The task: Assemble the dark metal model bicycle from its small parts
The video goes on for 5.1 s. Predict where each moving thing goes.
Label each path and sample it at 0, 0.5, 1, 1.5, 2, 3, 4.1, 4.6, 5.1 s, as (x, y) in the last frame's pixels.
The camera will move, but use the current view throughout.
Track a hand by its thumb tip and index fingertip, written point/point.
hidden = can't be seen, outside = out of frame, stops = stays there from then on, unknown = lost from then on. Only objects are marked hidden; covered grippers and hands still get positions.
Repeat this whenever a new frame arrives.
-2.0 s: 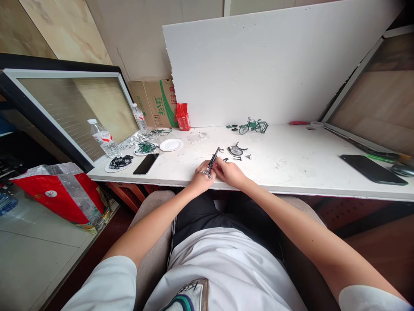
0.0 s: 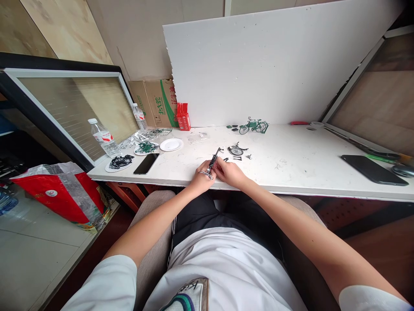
partly assembled dark model bicycle: (212, 162) (212, 162) (213, 164) (213, 164) (213, 164) (204, 160) (201, 158) stops
left hand: (211, 170)/(216, 166) (211, 170)/(216, 166) (211, 171)/(217, 167) (212, 171)/(217, 167) (212, 171)/(216, 166) (211, 164)/(212, 159) stops
right hand: (214, 168)/(216, 168) (214, 168)/(216, 168) (214, 169)/(216, 168) (215, 169)/(216, 168) (215, 167)/(216, 168) (220, 157)/(222, 160) (218, 161)/(217, 163) stops

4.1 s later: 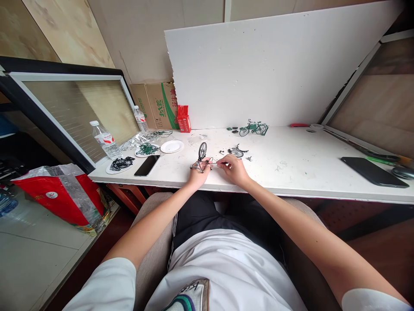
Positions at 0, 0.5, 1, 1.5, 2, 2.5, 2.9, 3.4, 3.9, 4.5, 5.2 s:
small thin screwdriver: (219, 162) (219, 161) (219, 161) (219, 161) (219, 162) (216, 163) (218, 161) (225, 153) (222, 162) (227, 153) (247, 152)
right hand: (219, 163)/(217, 165) (219, 161)/(219, 161) (219, 161)/(218, 163) (220, 161)/(217, 163) (219, 161)/(217, 164) (217, 165)/(214, 165) (219, 161)/(216, 164) (225, 155)/(222, 155) (219, 162)/(217, 164) (228, 154)/(225, 158) (246, 155)/(249, 155)

